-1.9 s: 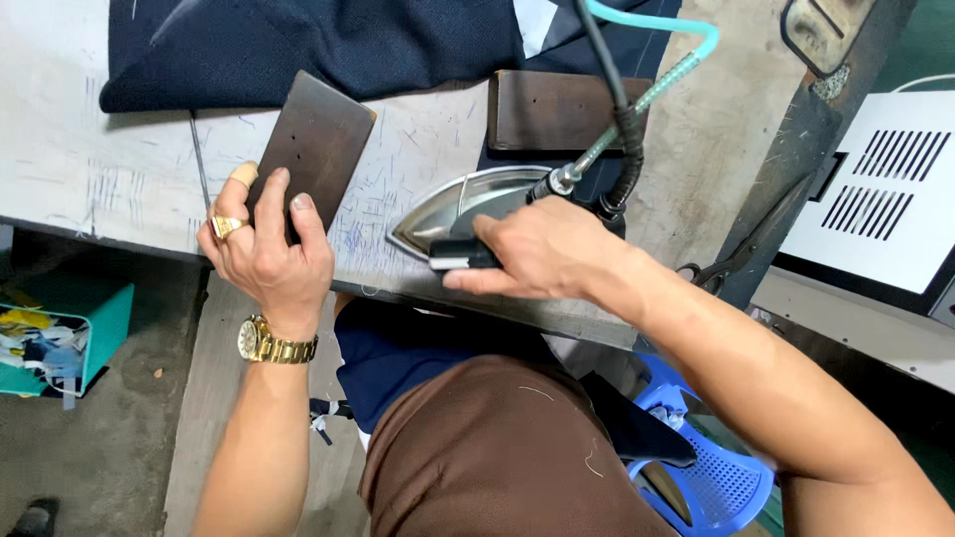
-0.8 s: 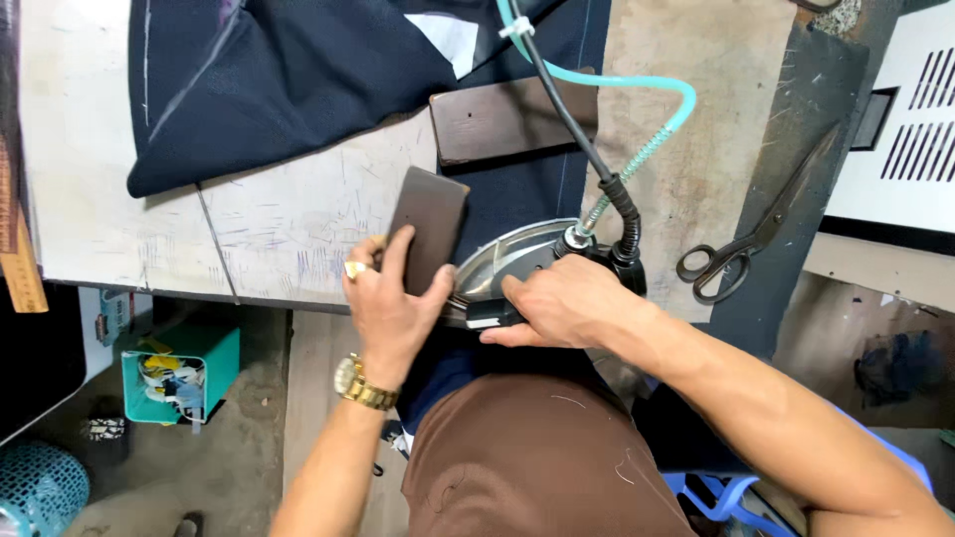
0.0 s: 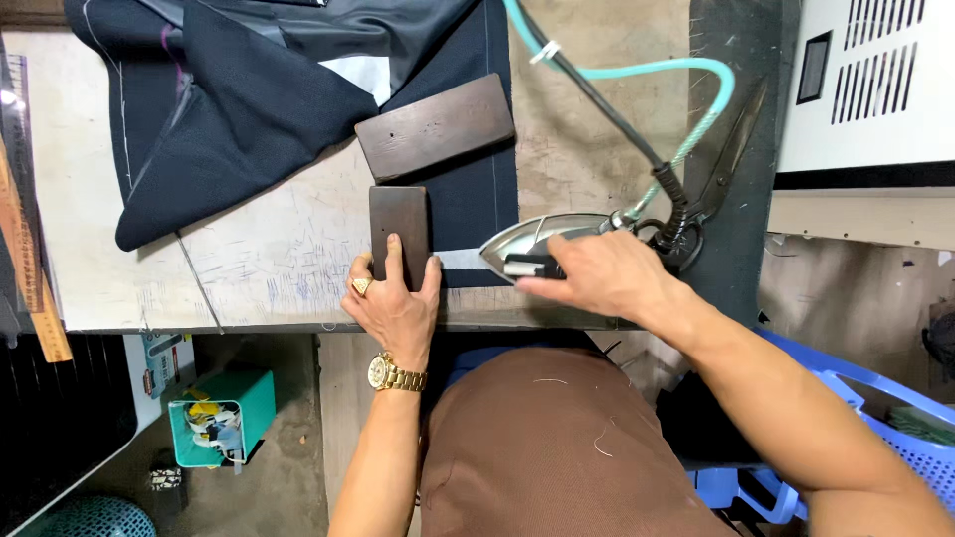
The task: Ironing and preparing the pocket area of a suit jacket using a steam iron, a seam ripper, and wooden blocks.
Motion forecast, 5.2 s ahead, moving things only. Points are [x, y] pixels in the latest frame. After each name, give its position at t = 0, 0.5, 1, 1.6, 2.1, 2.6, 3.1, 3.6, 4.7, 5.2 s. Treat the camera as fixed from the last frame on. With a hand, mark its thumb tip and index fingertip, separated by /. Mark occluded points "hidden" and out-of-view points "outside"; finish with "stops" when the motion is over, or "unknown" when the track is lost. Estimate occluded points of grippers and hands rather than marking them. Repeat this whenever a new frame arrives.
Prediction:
steam iron: [567, 251] [606, 182] [586, 158] [615, 97] [632, 87] [631, 86] [629, 83] [633, 88] [625, 100] [625, 100]
dark wooden block: [398, 236] [451, 283] [442, 297] [393, 241] [399, 237] [398, 237] [396, 237] [397, 237] [402, 234] [106, 258]
left hand: [433, 259]/[398, 239] [440, 317]/[451, 282] [447, 333]/[433, 296] [427, 262]/[386, 244] [426, 265]/[386, 245] [425, 263]/[386, 243] [425, 264]/[388, 243] [426, 264]/[388, 243] [430, 262]/[389, 238] [136, 272]/[77, 256]
right hand: [519, 284]/[570, 272] [563, 123]/[609, 149] [552, 90]/[597, 120] outside/[633, 32] outside/[652, 8] outside/[646, 8] outside/[640, 10] [662, 14]/outside [638, 125]/[632, 104] [499, 157]/[515, 119]

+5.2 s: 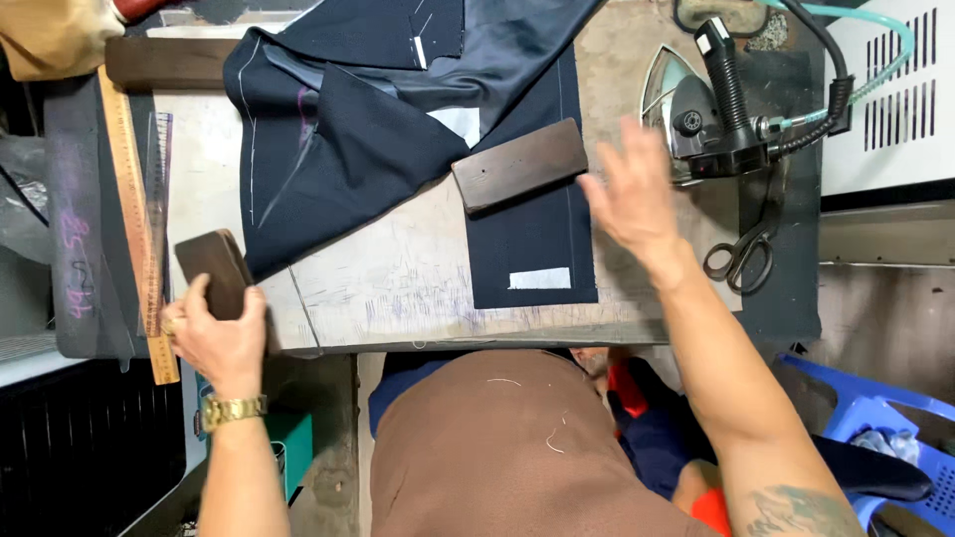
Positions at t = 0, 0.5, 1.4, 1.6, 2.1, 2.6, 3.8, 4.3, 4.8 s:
dark wooden block: [218, 283] [209, 268] [190, 273] stops
dark wooden block: [519, 166] [544, 186] [669, 288] stops
navy suit jacket: [410, 134] [410, 134] [406, 143] [406, 152] [405, 161] [409, 161] [408, 171] [409, 167] [407, 162]
left hand: [255, 291]/[207, 277] [240, 280]/[201, 257] [353, 201]/[345, 179] [359, 227]/[346, 199] [325, 287]/[321, 273] [225, 278]/[224, 268] [289, 302]/[288, 307] [263, 287]/[232, 265] [381, 200]/[369, 160]
right hand: [582, 180]/[597, 148] [518, 212]/[544, 169] [499, 314]/[509, 301] [495, 307]/[502, 295] [497, 291]/[497, 280] [479, 286]/[497, 269] [503, 291]/[513, 281] [505, 280]/[518, 264] [449, 214]/[454, 195]

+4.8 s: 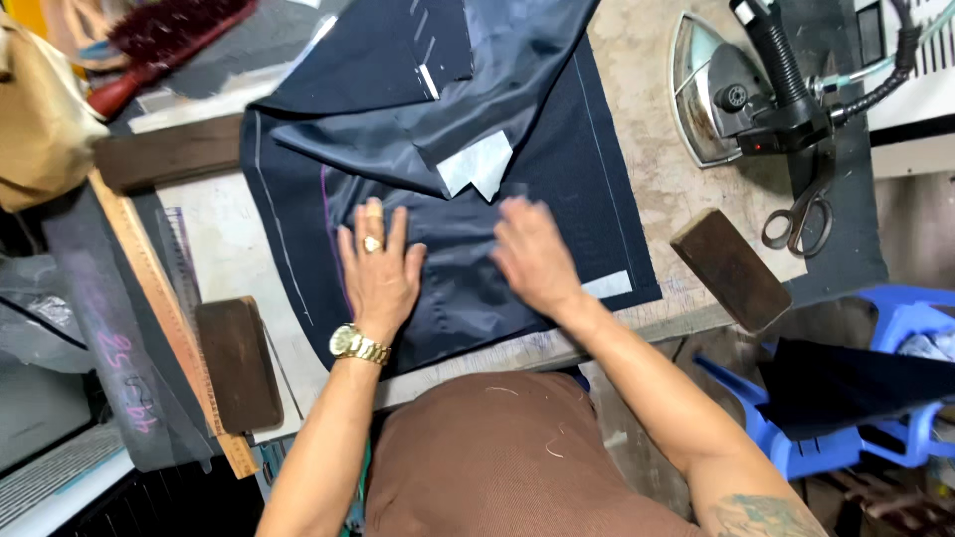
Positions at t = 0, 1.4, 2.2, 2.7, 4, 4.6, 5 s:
navy suit jacket: [440, 201] [459, 169] [456, 183] [442, 192] [442, 192] [426, 210] [447, 212]
left hand: [421, 246]/[402, 209] [521, 127]/[517, 137] [419, 192]/[415, 170] [403, 212]/[387, 181] [374, 317]/[368, 297] [323, 346]/[313, 354] [464, 340]/[465, 355]
right hand: [493, 244]/[495, 223] [493, 228]/[494, 211] [495, 238]/[501, 217] [520, 230]/[526, 210] [597, 309]/[597, 300] [543, 227]/[536, 218] [533, 231]/[531, 219]

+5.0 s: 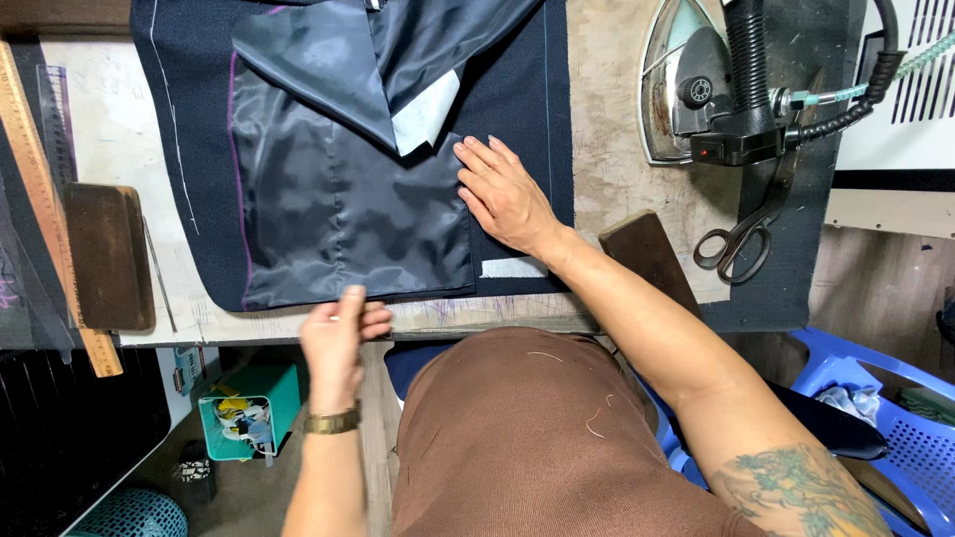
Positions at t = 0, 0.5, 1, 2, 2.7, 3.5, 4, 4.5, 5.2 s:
steam iron: [710, 90] [710, 90] [710, 90] [710, 90] [710, 90] [710, 90] [710, 90] [714, 84] [516, 291]
navy suit jacket: [358, 142] [358, 142] [358, 142] [358, 142] [371, 121] [399, 99] [399, 88] [385, 98] [387, 88]
left hand: [361, 287]/[362, 303] [439, 264]/[436, 248] [419, 270]/[419, 253] [441, 273]/[441, 259] [457, 146]/[460, 152] [472, 157]/[458, 142] [473, 149]/[458, 134] [464, 151]/[452, 141] [473, 155]/[456, 139]
right hand: [455, 189]/[457, 175] [492, 304]/[494, 296] [697, 136]/[713, 121] [475, 330]/[474, 312] [477, 314]/[473, 289] [464, 310]/[467, 297] [463, 309]/[468, 305] [727, 49]/[773, 28] [512, 271]/[523, 290]

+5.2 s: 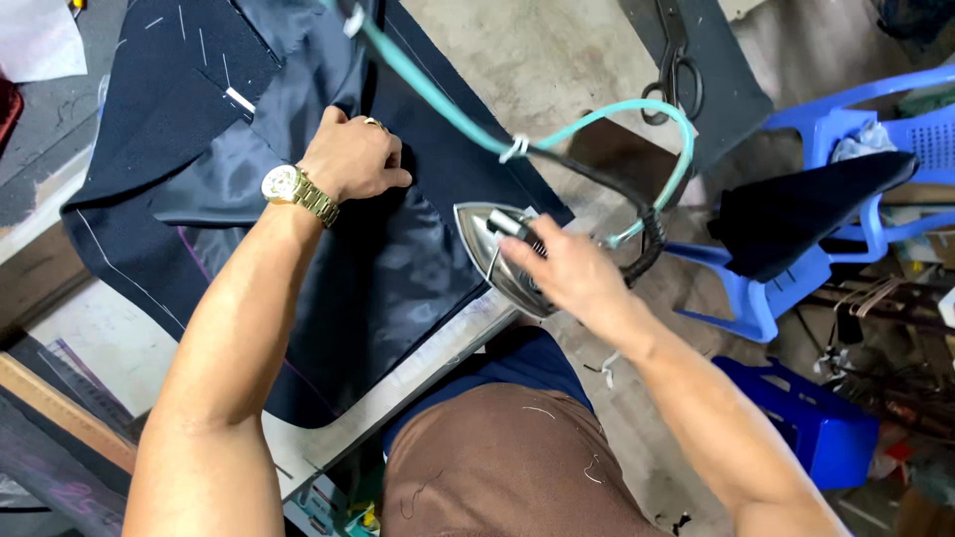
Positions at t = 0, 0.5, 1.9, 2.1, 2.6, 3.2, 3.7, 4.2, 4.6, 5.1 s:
steam iron: [519, 257] [502, 265] [464, 217] [455, 208] [436, 175] [430, 183] [489, 225] [599, 329] [591, 98] outside
dark wooden block: [262, 440] [262, 440] [262, 440] [262, 440] [262, 440] [190, 435] [370, 131] [433, 208] [418, 211] [424, 206]
navy suit jacket: [306, 179] [305, 182] [299, 188] [298, 190] [314, 216] stops
left hand: [410, 180]/[387, 178] [404, 175]/[383, 178] [402, 175]/[380, 176] [397, 170]/[386, 164] [296, 169]/[298, 164] [245, 436]/[154, 463] [348, 219]/[353, 137] [445, 264]/[473, 204] [477, 248]/[442, 218] [486, 219]/[443, 210]
right hand: [505, 244]/[525, 253] [485, 268]/[523, 260] [452, 232]/[496, 227] [442, 221]/[487, 217] [410, 190]/[459, 195] [411, 188]/[455, 183] [451, 246]/[497, 241] [578, 344]/[608, 339] [583, 52]/[619, 85] outside

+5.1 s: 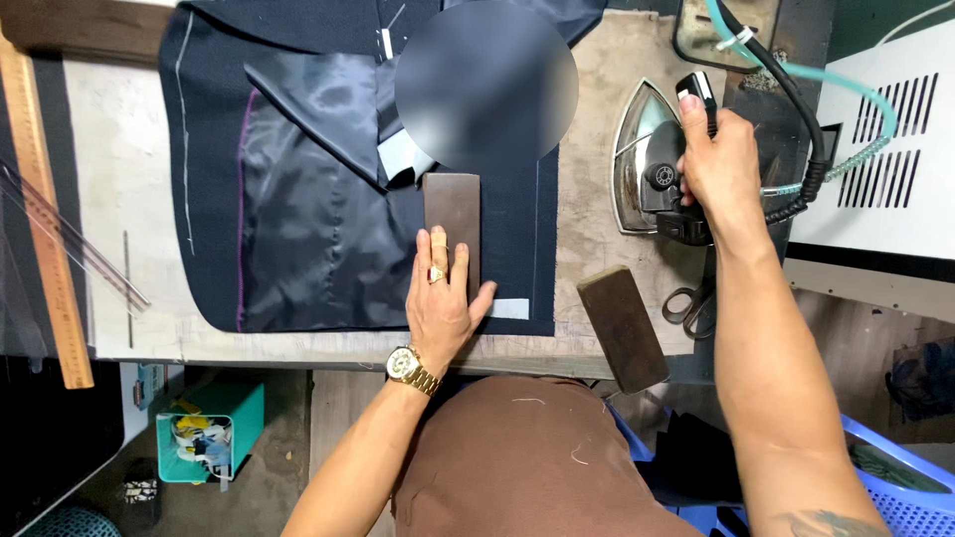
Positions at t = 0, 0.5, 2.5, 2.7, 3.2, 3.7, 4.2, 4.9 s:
steam iron: [668, 164] [666, 165] [669, 177] [669, 177] [617, 261] [495, 310] [498, 308] [508, 316]
dark wooden block: [452, 236] [522, 242] [494, 186] stops
left hand: [490, 281]/[463, 248] [529, 289]/[526, 251] [395, 341]/[396, 337] [406, 348]/[410, 343] [419, 331]/[431, 329] [429, 337]/[445, 321] [434, 339]/[442, 328] [438, 341]/[447, 331]
right hand: [685, 97]/[684, 146] [686, 92]/[688, 135] [521, 261]/[524, 253] [677, 148]/[705, 121] [640, 210]/[649, 234] [466, 301]/[503, 302] [464, 309]/[502, 303] [468, 325]/[505, 318]

